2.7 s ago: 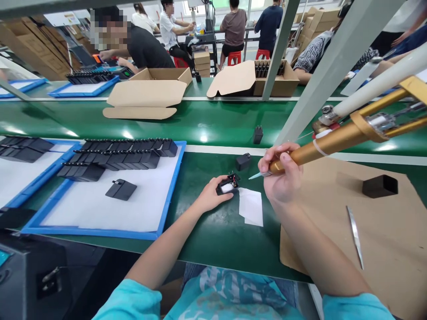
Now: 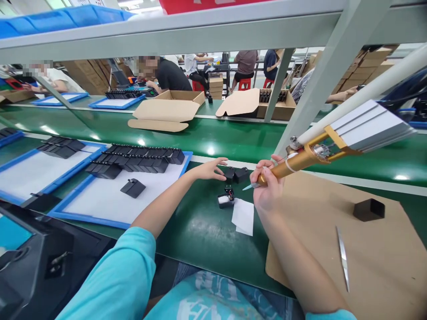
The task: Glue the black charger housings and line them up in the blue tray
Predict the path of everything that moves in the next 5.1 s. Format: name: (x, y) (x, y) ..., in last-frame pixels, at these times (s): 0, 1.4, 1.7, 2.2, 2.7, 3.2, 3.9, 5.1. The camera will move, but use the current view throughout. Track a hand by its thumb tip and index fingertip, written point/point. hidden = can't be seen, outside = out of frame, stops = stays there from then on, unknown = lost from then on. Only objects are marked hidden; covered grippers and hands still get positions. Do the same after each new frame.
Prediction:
gold glue dispenser: (304, 158) (296, 169) (296, 169) (296, 168) (295, 173) (293, 171) (298, 164) (302, 163)
black charger housing: (225, 199) (225, 199) (225, 199) (227, 200) (234, 206) (233, 202) (227, 200) (227, 202)
left hand: (224, 181)/(229, 162) (232, 205)/(228, 192) (232, 204)/(227, 191) (232, 206)/(230, 191) (239, 212)/(240, 197) (237, 209)/(236, 193) (232, 200)/(238, 193) (233, 205)/(241, 198)
right hand: (265, 168)/(272, 158) (271, 182)/(261, 169) (269, 181)/(261, 174) (274, 182)/(262, 167) (271, 188)/(258, 177) (271, 185)/(260, 169) (273, 176)/(266, 164) (273, 172)/(266, 163)

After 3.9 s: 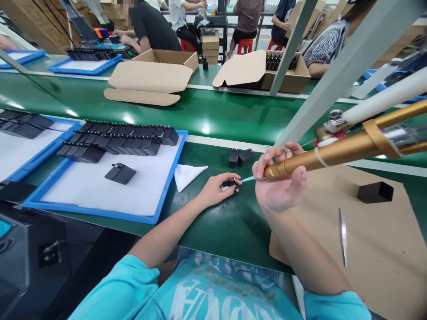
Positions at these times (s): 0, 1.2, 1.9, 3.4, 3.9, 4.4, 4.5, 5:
gold glue dispenser: (344, 149) (346, 147) (342, 145) (342, 143) (341, 143) (338, 144) (335, 144) (307, 156)
black charger housing: (230, 185) (229, 188) (226, 188) (228, 188) (231, 188) (225, 190) (215, 185) (142, 179)
left hand: (235, 186)/(242, 178) (237, 190)/(244, 183) (235, 190)/(235, 183) (237, 189)/(233, 187) (239, 193)/(242, 185) (232, 179)/(231, 178) (214, 170)/(224, 175) (150, 181)/(140, 172)
right hand: (301, 165)/(288, 148) (299, 159)/(287, 146) (299, 156)/(296, 141) (298, 154)/(291, 143) (298, 154)/(291, 142) (296, 153)/(297, 140) (297, 153)/(300, 139) (297, 157)/(297, 139)

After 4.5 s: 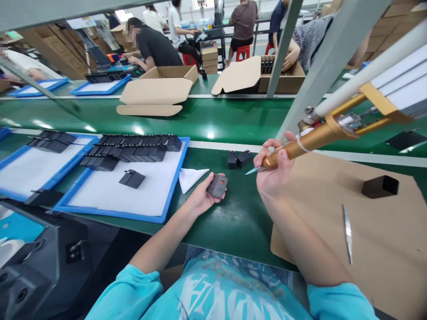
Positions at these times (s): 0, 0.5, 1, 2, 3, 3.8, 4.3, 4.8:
gold glue dispenser: (315, 139) (292, 152) (275, 162) (271, 164) (305, 145) (321, 131) (314, 134) (324, 129)
black charger housing: (217, 186) (152, 183) (156, 187) (142, 178) (131, 165) (119, 164) stops
black charger housing: (232, 161) (232, 161) (232, 161) (232, 161) (232, 161) (233, 158) (232, 187) (242, 180)
left hand: (214, 171)/(224, 175) (158, 184)/(150, 177) (132, 173)/(137, 168) (150, 177)/(137, 163) (138, 165)/(139, 164) (239, 167)/(236, 149) (238, 194)/(242, 175) (250, 184)/(251, 172)
right hand: (282, 150)/(286, 137) (283, 153)/(284, 137) (282, 154)/(279, 138) (278, 155)/(276, 140) (276, 152)/(277, 139) (283, 144)/(284, 135) (284, 144)/(284, 135) (291, 138)/(295, 131)

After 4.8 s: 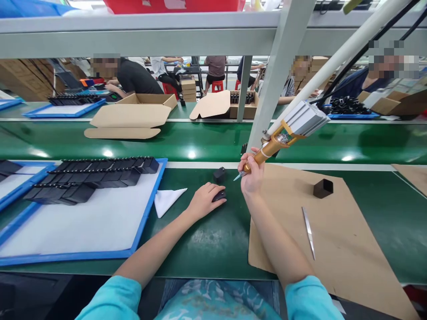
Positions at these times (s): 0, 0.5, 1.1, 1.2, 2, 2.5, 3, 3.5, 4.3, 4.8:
gold glue dispenser: (270, 148) (274, 147) (282, 146) (283, 145) (279, 147) (276, 148) (267, 152) (264, 155) (258, 162) (259, 161)
black charger housing: (220, 175) (220, 175) (224, 174) (229, 167) (241, 167) (241, 167) hidden hidden hidden hidden
black charger housing: (219, 196) (222, 189) (226, 181) (232, 173) (242, 174) (242, 174) hidden hidden hidden hidden
black charger housing: (245, 149) (245, 149) (245, 149) (245, 149) (222, 161) (231, 175) (231, 175) hidden hidden hidden
black charger housing: hidden hidden hidden hidden (236, 146) (229, 146) (207, 194) (201, 202) (200, 198) (194, 195)
left hand: (226, 199)/(225, 188) (224, 177)/(223, 167) (227, 185)/(227, 163) (234, 179)/(233, 157) (225, 173)/(226, 160) (236, 153)/(222, 138) (206, 204)/(215, 177) (212, 204)/(211, 184) (212, 206)/(210, 193) (211, 206)/(207, 195)
right hand: (250, 157)/(253, 151) (255, 154)/(259, 148) (262, 154)/(267, 148) (264, 154)/(269, 148) (259, 155)/(264, 149) (255, 156)/(260, 149) (243, 162)/(250, 156) (238, 167)/(243, 160) (238, 173)/(231, 165) (241, 174)/(232, 172)

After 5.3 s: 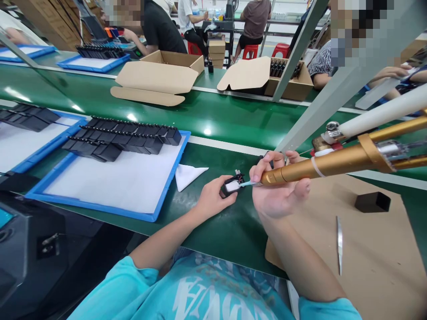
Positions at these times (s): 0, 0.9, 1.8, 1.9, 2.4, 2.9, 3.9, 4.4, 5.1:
gold glue dispenser: (339, 162) (338, 164) (337, 153) (336, 154) (337, 153) (338, 150) (331, 156) (309, 171) (317, 158)
black charger housing: (232, 186) (235, 188) (238, 193) (240, 193) (243, 193) (241, 192) (92, 151) hidden hidden
left hand: (234, 194)/(235, 179) (243, 195)/(240, 179) (240, 195)/(244, 188) (239, 196)/(243, 189) (241, 194)/(245, 188) (238, 194)/(239, 177) (121, 151)/(109, 142) unknown
right hand: (309, 178)/(288, 156) (303, 180)/(283, 156) (302, 165)/(292, 148) (302, 164)/(293, 148) (302, 163)/(293, 147) (302, 162)/(295, 147) (298, 163)/(292, 149) (275, 185)/(269, 165) (284, 167)/(282, 154)

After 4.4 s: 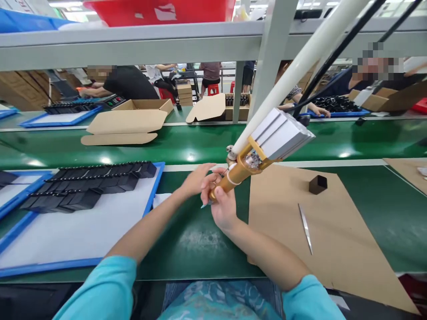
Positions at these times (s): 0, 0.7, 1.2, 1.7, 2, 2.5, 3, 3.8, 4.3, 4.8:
gold glue dispenser: (239, 172) (245, 162) (249, 158) (250, 158) (251, 158) (251, 159) (251, 159) (249, 161) (248, 163) (246, 167)
black charger housing: hidden (201, 205) (203, 210) (205, 211) (204, 209) (207, 212) (210, 210) (201, 203) (203, 203) (209, 207)
right hand: (218, 187)/(216, 174) (226, 173)/(225, 164) (229, 169)/(228, 162) (230, 169)/(228, 162) (230, 169)/(229, 162) (230, 168)/(228, 162) (230, 171)/(228, 163) (232, 174)/(226, 173) (235, 176)/(225, 163) (230, 183)/(221, 173)

